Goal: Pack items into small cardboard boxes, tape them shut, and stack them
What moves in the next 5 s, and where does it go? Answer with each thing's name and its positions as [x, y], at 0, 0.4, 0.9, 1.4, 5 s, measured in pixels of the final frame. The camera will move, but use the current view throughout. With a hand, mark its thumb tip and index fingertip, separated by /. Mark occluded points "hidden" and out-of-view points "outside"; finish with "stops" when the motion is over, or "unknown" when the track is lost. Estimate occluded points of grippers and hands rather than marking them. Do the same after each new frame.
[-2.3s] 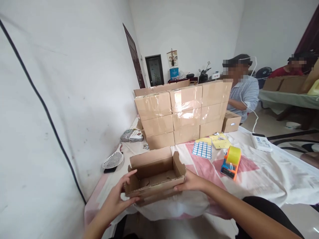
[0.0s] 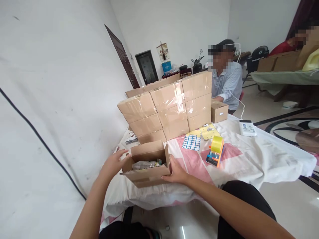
small cardboard box: hidden [147, 165] [143, 165] [148, 167] [168, 165]
yellow tape roll: [217, 144] [217, 144] [217, 144] [216, 144] [191, 166]
orange and blue tape dispenser: [214, 157] [214, 157] [214, 157] [213, 157] [194, 146]
left hand: [132, 158]/[129, 154] [132, 166]/[124, 157] [156, 171]/[152, 158] [156, 166]/[149, 155] [188, 168]/[179, 164]

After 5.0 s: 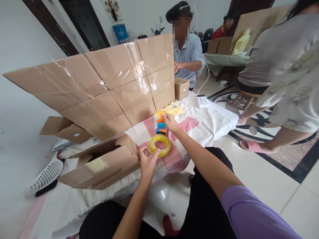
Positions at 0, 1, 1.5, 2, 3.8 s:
yellow tape roll: [160, 145] [131, 146] [148, 162] [140, 176] [164, 142]
orange and blue tape dispenser: [161, 125] [167, 134] [171, 126] stops
left hand: [157, 149]/[148, 148] [123, 158]/[106, 140] [132, 177]/[121, 159] [121, 189]/[112, 168] [152, 142]/[149, 143]
right hand: [162, 113]/[165, 120] [167, 121]/[168, 123] [166, 144]/[173, 147] [169, 144]/[176, 146] [177, 114]/[178, 126]

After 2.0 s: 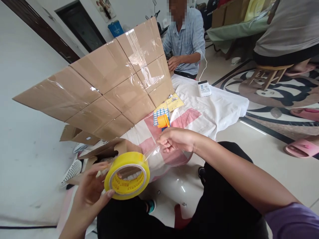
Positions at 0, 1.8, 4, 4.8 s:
yellow tape roll: [128, 176] [155, 140] [88, 168] [79, 137]
orange and blue tape dispenser: [163, 123] [163, 123] [163, 123] [164, 129]
left hand: [114, 187]/[105, 169] [150, 140]/[148, 141] unknown
right hand: [157, 142]/[164, 144] [144, 114]/[153, 126] [157, 145]/[158, 145] [161, 124]/[166, 122]

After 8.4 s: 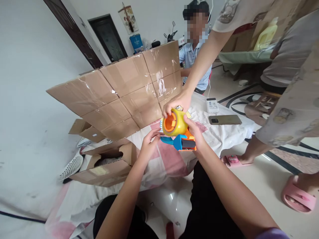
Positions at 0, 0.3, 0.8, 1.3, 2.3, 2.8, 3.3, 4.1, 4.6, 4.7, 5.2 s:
yellow tape roll: [174, 123] [188, 118] [199, 110] hidden hidden hidden hidden hidden hidden hidden hidden
orange and blue tape dispenser: [180, 141] [190, 139] [196, 132] hidden hidden hidden hidden hidden hidden hidden hidden
left hand: [161, 135]/[162, 130] [172, 126]/[172, 123] [175, 113]/[177, 112] [173, 119]/[167, 110] [164, 138]/[158, 130] [177, 132]/[173, 133] [180, 122]/[174, 132] [159, 126]/[157, 128] unknown
right hand: [181, 114]/[174, 118] [197, 112]/[189, 115] [212, 110]/[202, 112] [225, 112]/[212, 108] [177, 129]/[177, 130] [169, 132]/[170, 135] [167, 139]/[172, 142] [157, 154]/[162, 154] [157, 157]/[161, 156] [156, 158]/[161, 157] [152, 161]/[155, 161]

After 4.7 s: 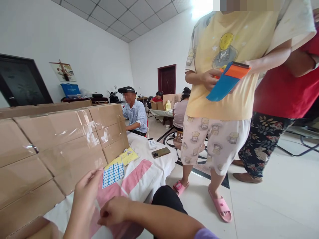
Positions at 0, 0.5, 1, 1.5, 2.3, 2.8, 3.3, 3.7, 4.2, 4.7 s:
small cardboard box: [37, 230] [37, 230] [37, 230] [37, 230] [37, 230] [37, 230] [37, 230] [37, 230] [37, 230] outside
left hand: [104, 169]/[101, 175] [103, 169]/[101, 174] [100, 170]/[94, 180] [91, 173]/[87, 179] [87, 175]/[85, 179] [86, 175]/[84, 180] [82, 177]/[75, 187] [74, 181]/[66, 191] [76, 179]/[68, 188] unknown
right hand: [96, 228]/[105, 222] [90, 238]/[96, 233] outside/[97, 237] outside/[93, 238] [99, 203]/[101, 189] [105, 194]/[111, 182] [91, 213]/[98, 205] [82, 228]/[87, 226] outside/[78, 231] outside/[49, 226]

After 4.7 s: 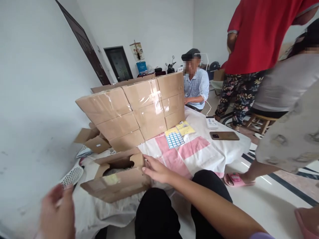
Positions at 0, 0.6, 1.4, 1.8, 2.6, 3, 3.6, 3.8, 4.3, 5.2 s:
small cardboard box: [117, 178] [133, 161] [137, 155] [138, 159] [135, 158] [135, 164] [138, 169] [138, 170] [141, 167] [141, 171]
left hand: [81, 184]/[77, 184] [117, 174]/[119, 169] [133, 161]/[134, 156] [141, 168]/[137, 158] [141, 164]/[140, 158] [141, 166]/[142, 160] [142, 166]/[144, 159] [142, 166]/[144, 157] [145, 166]/[145, 155] [146, 162]/[143, 154]
right hand: [143, 171]/[142, 156] [155, 152]/[154, 142] [156, 147]/[154, 139] [156, 150]/[155, 140] [155, 150]/[152, 147] [153, 153]/[151, 145] stops

